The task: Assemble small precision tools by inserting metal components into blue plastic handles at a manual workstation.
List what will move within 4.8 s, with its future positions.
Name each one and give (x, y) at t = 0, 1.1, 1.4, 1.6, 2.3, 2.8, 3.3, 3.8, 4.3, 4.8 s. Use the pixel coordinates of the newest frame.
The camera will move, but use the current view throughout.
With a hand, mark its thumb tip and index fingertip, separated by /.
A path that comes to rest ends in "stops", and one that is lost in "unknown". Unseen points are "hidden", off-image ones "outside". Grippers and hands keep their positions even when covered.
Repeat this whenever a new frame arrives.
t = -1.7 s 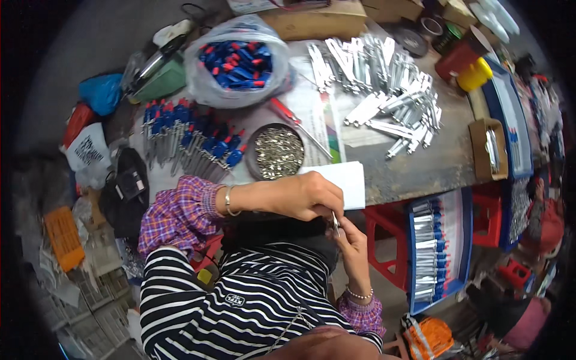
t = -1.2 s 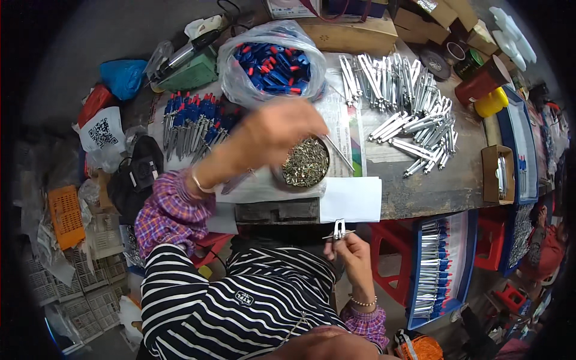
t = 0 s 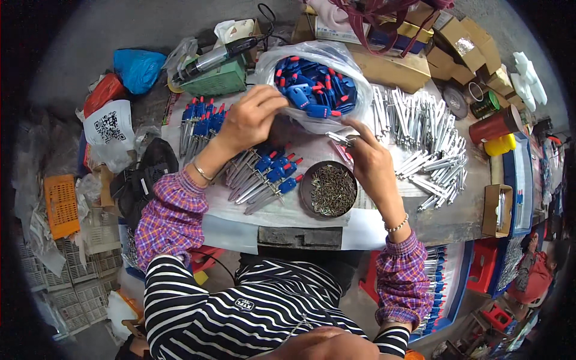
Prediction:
metal compass legs with cross screw: (342, 139) (348, 149) (356, 159) (368, 171) (343, 259) (330, 254) (331, 260) (337, 262) (339, 262) (332, 262)
blue plastic handle with red tip: hidden hidden hidden (309, 104) (344, 244) (330, 237) (329, 246) (337, 251) (338, 251) (328, 252)
left hand: (276, 109)/(283, 103) (323, 119)/(338, 106) (319, 112)/(333, 102) (320, 119)/(330, 107) (342, 236)/(351, 233) (328, 225)/(336, 224) (328, 238)/(333, 234) (329, 258)/(340, 244) (329, 255)/(344, 244) (318, 255)/(334, 245)
right hand: (355, 152)/(355, 150) (361, 161)/(364, 159) (366, 169)/(371, 167) (373, 183)/(372, 180) (342, 267)/(335, 268) (330, 260)/(324, 264) (330, 262)/(323, 265) (337, 266)/(330, 270) (339, 265)/(336, 274) (332, 264)/(327, 271)

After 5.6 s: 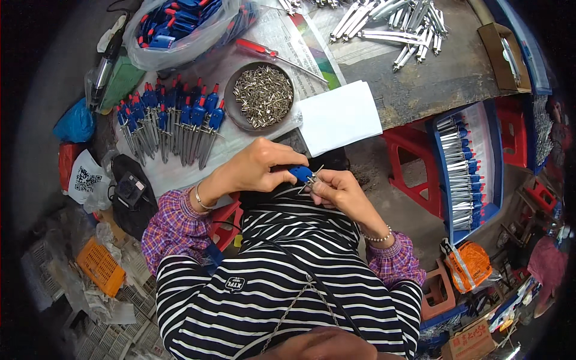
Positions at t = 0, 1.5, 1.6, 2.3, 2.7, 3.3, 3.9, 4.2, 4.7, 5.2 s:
metal compass legs with cross screw: (312, 183) (311, 185) (311, 185) (312, 184) (315, 185) (316, 194) (311, 190) (311, 187) stops
blue plastic handle with red tip: (301, 173) (297, 173) (297, 173) (299, 173) (301, 174) (301, 185) (295, 180) (296, 177) stops
left hand: (295, 182)/(305, 165) (293, 181)/(300, 165) (293, 181)/(300, 164) (293, 181)/(301, 165) (292, 182)/(301, 166) (294, 193)/(303, 176) (285, 188)/(298, 171) (286, 185)/(298, 169) (291, 181)/(302, 165) (290, 182)/(301, 165)
right hand: (313, 185)/(309, 193) (313, 189)/(309, 196) (313, 189)/(308, 196) (313, 187)/(308, 194) (316, 189)/(313, 196) (315, 197)/(312, 203) (311, 193)/(313, 202) (311, 191)/(310, 199) (315, 190)/(315, 199) (316, 190)/(314, 197)

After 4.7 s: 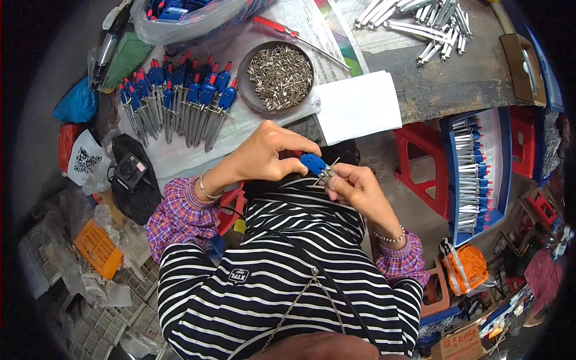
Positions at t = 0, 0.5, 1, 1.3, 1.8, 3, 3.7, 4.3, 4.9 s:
metal compass legs with cross screw: (328, 175) (327, 174) (326, 175) (325, 174) (325, 174) (332, 166) stops
blue plastic handle with red tip: (312, 163) (312, 162) (311, 163) (311, 162) (310, 160) (320, 149) stops
left hand: (303, 170)/(316, 153) (301, 170)/(315, 153) (299, 171)/(313, 155) (300, 169)/(314, 154) (303, 168)/(315, 152) (268, 83)/(271, 75) (310, 147)/(312, 141) (305, 139)/(311, 135) (311, 148)/(315, 142)
right hand: (328, 181)/(326, 189) (328, 180)/(325, 188) (326, 180)/(324, 188) (324, 180)/(321, 185) (324, 178)/(321, 185) (330, 171)/(325, 176) (329, 170)/(324, 176) (332, 168)/(321, 168) (328, 171)/(319, 172)

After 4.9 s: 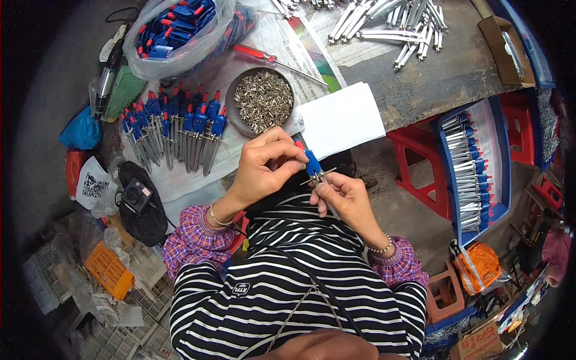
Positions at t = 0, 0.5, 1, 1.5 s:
metal compass legs with cross screw: (320, 180) (319, 185) (316, 192) (314, 191)
blue plastic handle with red tip: (311, 163) (306, 168) (302, 179) (300, 178)
left hand: (300, 165)/(302, 159) (300, 175)/(304, 154) (296, 189)/(302, 168) (296, 187)/(299, 166)
right hand: (319, 185)/(311, 188) (319, 190)/(316, 200) (316, 195)/(309, 202) (315, 194)/(307, 201)

